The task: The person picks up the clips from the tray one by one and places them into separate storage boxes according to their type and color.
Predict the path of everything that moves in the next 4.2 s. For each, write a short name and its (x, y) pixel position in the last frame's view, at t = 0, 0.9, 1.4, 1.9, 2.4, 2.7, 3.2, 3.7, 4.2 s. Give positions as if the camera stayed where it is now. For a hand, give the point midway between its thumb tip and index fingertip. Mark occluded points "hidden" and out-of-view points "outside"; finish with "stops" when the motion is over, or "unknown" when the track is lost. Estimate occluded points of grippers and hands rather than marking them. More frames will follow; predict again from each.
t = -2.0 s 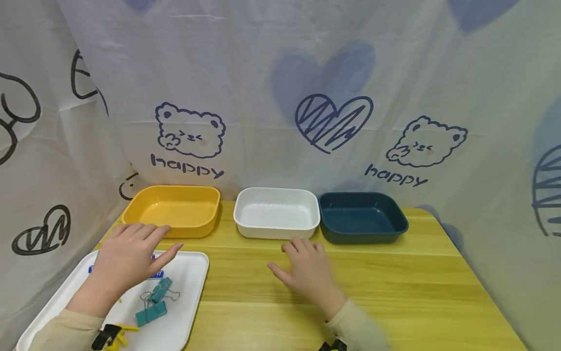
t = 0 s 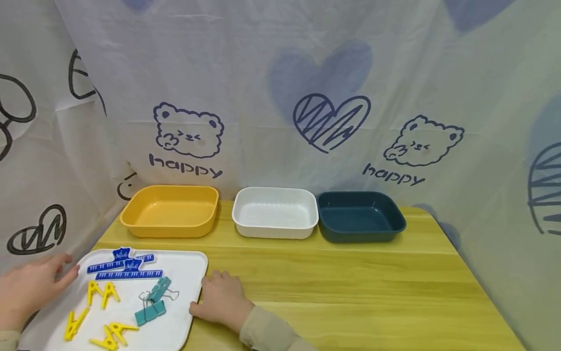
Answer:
white tray: (118, 305) (144, 304) (163, 304) (185, 302) (212, 302) (226, 300) (248, 297) (270, 294) (283, 291)
yellow clothespin: (110, 293) (135, 293) (154, 294) (174, 294) (199, 294) (211, 293) (232, 291) (253, 286) (265, 282)
yellow clothespin: (93, 290) (119, 291) (136, 293) (157, 293) (181, 292) (195, 291) (215, 287) (238, 283) (250, 280)
left hand: (82, 262) (103, 278) (113, 280) (139, 279) (160, 279) (172, 279) (191, 276) (211, 269) (222, 268)
right hand: (202, 290) (225, 288) (241, 286) (259, 285) (279, 288) (292, 289) (311, 289) (331, 287) (341, 284)

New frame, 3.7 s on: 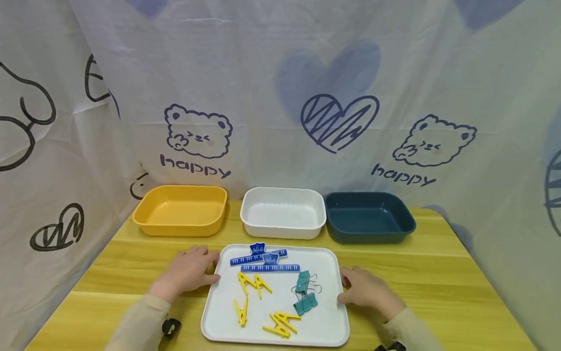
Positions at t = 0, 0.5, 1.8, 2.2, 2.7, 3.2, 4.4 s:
white tray: (277, 293) (291, 290) stops
yellow clothespin: (260, 285) (272, 282) (277, 280) stops
yellow clothespin: (245, 282) (257, 279) (262, 277) stops
left hand: (220, 268) (230, 267) (229, 245) (200, 220) (159, 208) (149, 206) (158, 205)
right hand: (339, 288) (349, 285) (352, 279) (347, 265) (335, 252) (318, 252) (282, 277)

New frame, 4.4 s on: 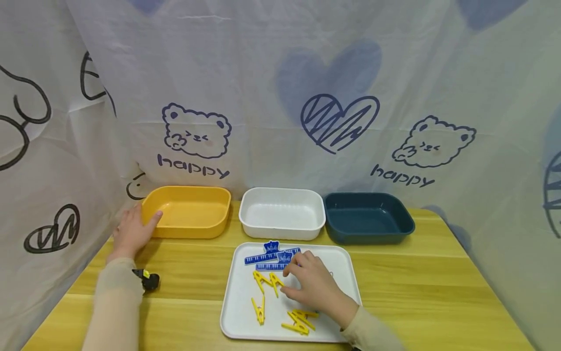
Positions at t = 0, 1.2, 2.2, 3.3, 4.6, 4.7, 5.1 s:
yellow storage box: (185, 212) hidden (200, 213) stops
yellow clothespin: (276, 282) (276, 281) (278, 280) (267, 263) (236, 232) (234, 230) (231, 224)
right hand: (281, 278) (285, 282) (289, 273) (278, 259) (248, 232) (247, 230) (243, 225)

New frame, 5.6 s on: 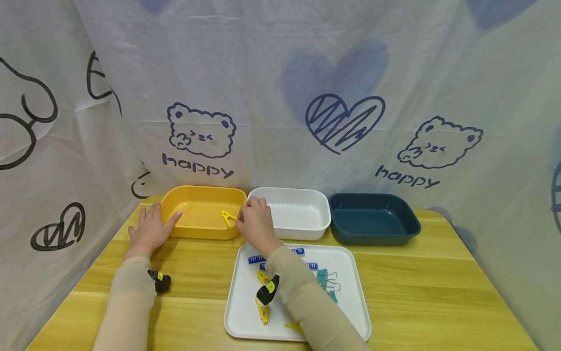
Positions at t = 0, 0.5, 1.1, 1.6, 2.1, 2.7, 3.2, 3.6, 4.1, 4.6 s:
right hand: (240, 220) (238, 218) (233, 218) (231, 219) (231, 217) (231, 211) (229, 216) (234, 211) (245, 210) (256, 220)

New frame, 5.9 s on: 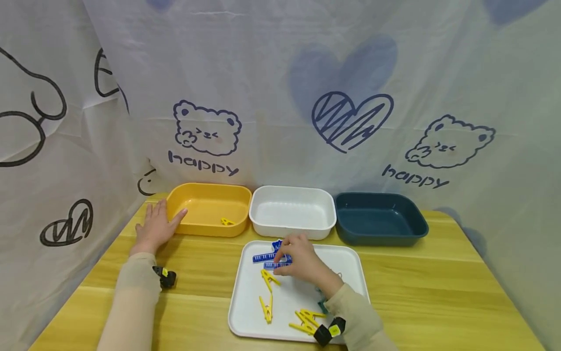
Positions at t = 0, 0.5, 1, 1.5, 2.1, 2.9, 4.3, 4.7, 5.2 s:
yellow clothespin: (268, 278) (268, 278) (268, 279) (268, 277) (266, 265) (249, 237) (234, 210) (229, 213) (231, 217)
right hand: (274, 263) (274, 276) (276, 277) (276, 270) (274, 258) (259, 233) (241, 208) stops

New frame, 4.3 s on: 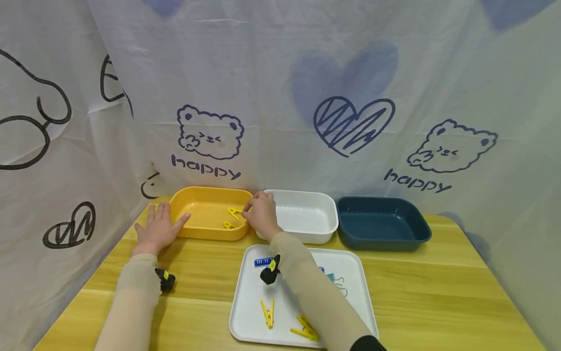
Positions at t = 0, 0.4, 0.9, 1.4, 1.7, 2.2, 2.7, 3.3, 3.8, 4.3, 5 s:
right hand: (243, 211) (239, 214) (240, 214) (243, 210) (243, 208) (242, 208) (239, 209) (237, 207) (243, 210) (254, 225) (266, 251)

